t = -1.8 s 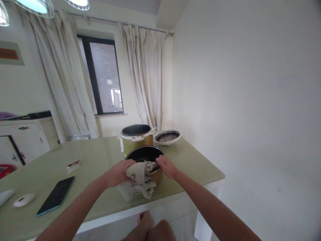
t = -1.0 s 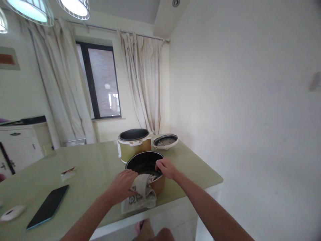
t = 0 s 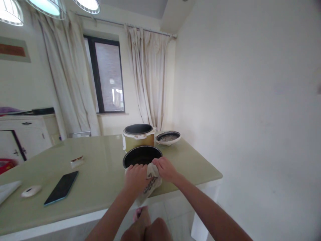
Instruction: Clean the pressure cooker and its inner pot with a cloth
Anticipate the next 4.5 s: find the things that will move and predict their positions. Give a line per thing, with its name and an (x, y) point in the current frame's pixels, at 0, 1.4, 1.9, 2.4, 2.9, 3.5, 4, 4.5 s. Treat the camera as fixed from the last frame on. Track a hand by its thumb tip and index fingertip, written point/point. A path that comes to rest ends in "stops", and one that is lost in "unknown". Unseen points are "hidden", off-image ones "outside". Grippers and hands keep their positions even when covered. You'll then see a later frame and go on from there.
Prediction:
beige patterned cloth: (150, 182) (147, 180) (146, 178) (150, 176) (154, 179) (150, 178) (148, 183) (141, 184)
copper-colored inner pot with black interior: (143, 162) (147, 159) (148, 162) (149, 157) (144, 160) (142, 158) (144, 160) (146, 163)
left hand: (150, 176)/(146, 173) (150, 176)/(146, 170) (149, 178)/(142, 170) (153, 174)/(146, 169) (153, 175)/(148, 171) (153, 173)/(146, 173) (151, 174)/(144, 172) (145, 177)/(138, 172)
right hand: (154, 158)/(153, 165) (153, 161)/(155, 165) (158, 156)/(160, 162) (156, 157)/(158, 159) (154, 157)/(155, 160) (151, 156)/(152, 162) (151, 158)/(154, 162) (153, 155)/(158, 162)

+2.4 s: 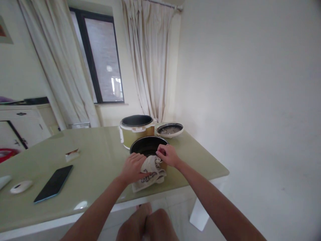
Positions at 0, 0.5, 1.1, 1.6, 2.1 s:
beige patterned cloth: (150, 173) (154, 176) (150, 176) (147, 181) (139, 182)
copper-colored inner pot with black interior: (149, 153) (143, 156) (142, 154) (144, 156) (146, 159)
left hand: (153, 171)/(145, 165) (154, 172)/(148, 168) (153, 171)/(146, 169) (151, 171)/(143, 169) (144, 175)/(137, 169)
right hand: (156, 152)/(159, 155) (154, 153)/(155, 156) (151, 152)/(153, 158) (151, 154)/(155, 158) (153, 150)/(159, 158)

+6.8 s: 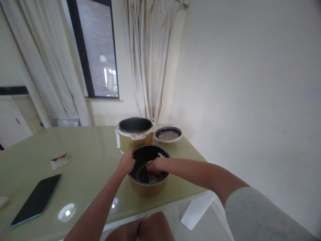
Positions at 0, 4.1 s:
right hand: (150, 175)/(147, 176) (141, 177)/(142, 178)

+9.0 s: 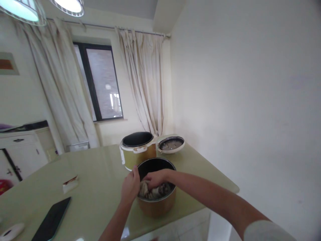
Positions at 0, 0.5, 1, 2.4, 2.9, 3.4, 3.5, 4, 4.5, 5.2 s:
beige patterned cloth: (153, 191) (148, 166) (165, 189) (174, 164) (198, 173) (200, 173) (200, 173) (197, 174) (197, 173) (203, 172)
copper-colored inner pot with black interior: (156, 189) (156, 189) (159, 193) (166, 203) (176, 175) (178, 155) (178, 155) (177, 150) stops
gold and white pressure cooker body: (138, 149) (138, 149) (138, 149) (138, 149) (138, 149) (138, 149) (138, 149) (138, 149) (136, 156) (138, 177)
left hand: (135, 167)/(138, 171) (140, 172)/(141, 167) (139, 178)/(141, 164) (128, 179)/(127, 171) (166, 192)/(150, 179) (174, 177)/(157, 167) (173, 177)/(158, 167) (145, 154)/(145, 141) (134, 158)/(138, 152) (121, 192)/(132, 178)
right hand: (147, 192)/(143, 190) (153, 185)/(155, 187) (152, 192)/(153, 187) (183, 163)/(178, 153) (202, 173)/(202, 168) (204, 174)/(207, 170) (204, 174)/(207, 170) (202, 173)/(204, 169) (201, 172)/(203, 168) (207, 173)/(211, 170)

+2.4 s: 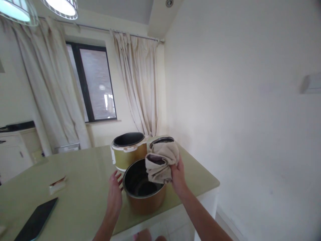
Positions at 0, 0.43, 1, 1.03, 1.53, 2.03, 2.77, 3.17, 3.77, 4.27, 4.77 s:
beige patterned cloth: (161, 161) (185, 170) (187, 170) (187, 170) (185, 171) (184, 170) (189, 168) (144, 156) (126, 139) (124, 149) (138, 154)
copper-colored inner pot with black interior: (144, 187) (159, 168) (163, 151) (163, 151) (157, 144) stops
gold and white pressure cooker body: (129, 150) (129, 150) (129, 150) (129, 150) (129, 150) (127, 155) (127, 174) (125, 179) (125, 179) (125, 179) (126, 174)
left hand: (117, 177)/(117, 170) (155, 189)/(140, 177) (163, 174)/(148, 166) (162, 175)/(148, 166) (136, 153)/(136, 140) (125, 157)/(128, 151) (109, 189)/(122, 176) (132, 148)/(131, 141) (113, 125)/(110, 127) (126, 144)/(124, 141) (140, 149)/(139, 151)
right hand: (169, 159)/(166, 151) (188, 170)/(190, 165) (190, 171)/(194, 167) (190, 171)/(194, 167) (188, 169)/(191, 166) (188, 169)/(190, 165) (192, 169)/(197, 167) (154, 152)/(158, 142) (146, 125)/(138, 130) (136, 143)/(131, 148) (122, 179)/(132, 175)

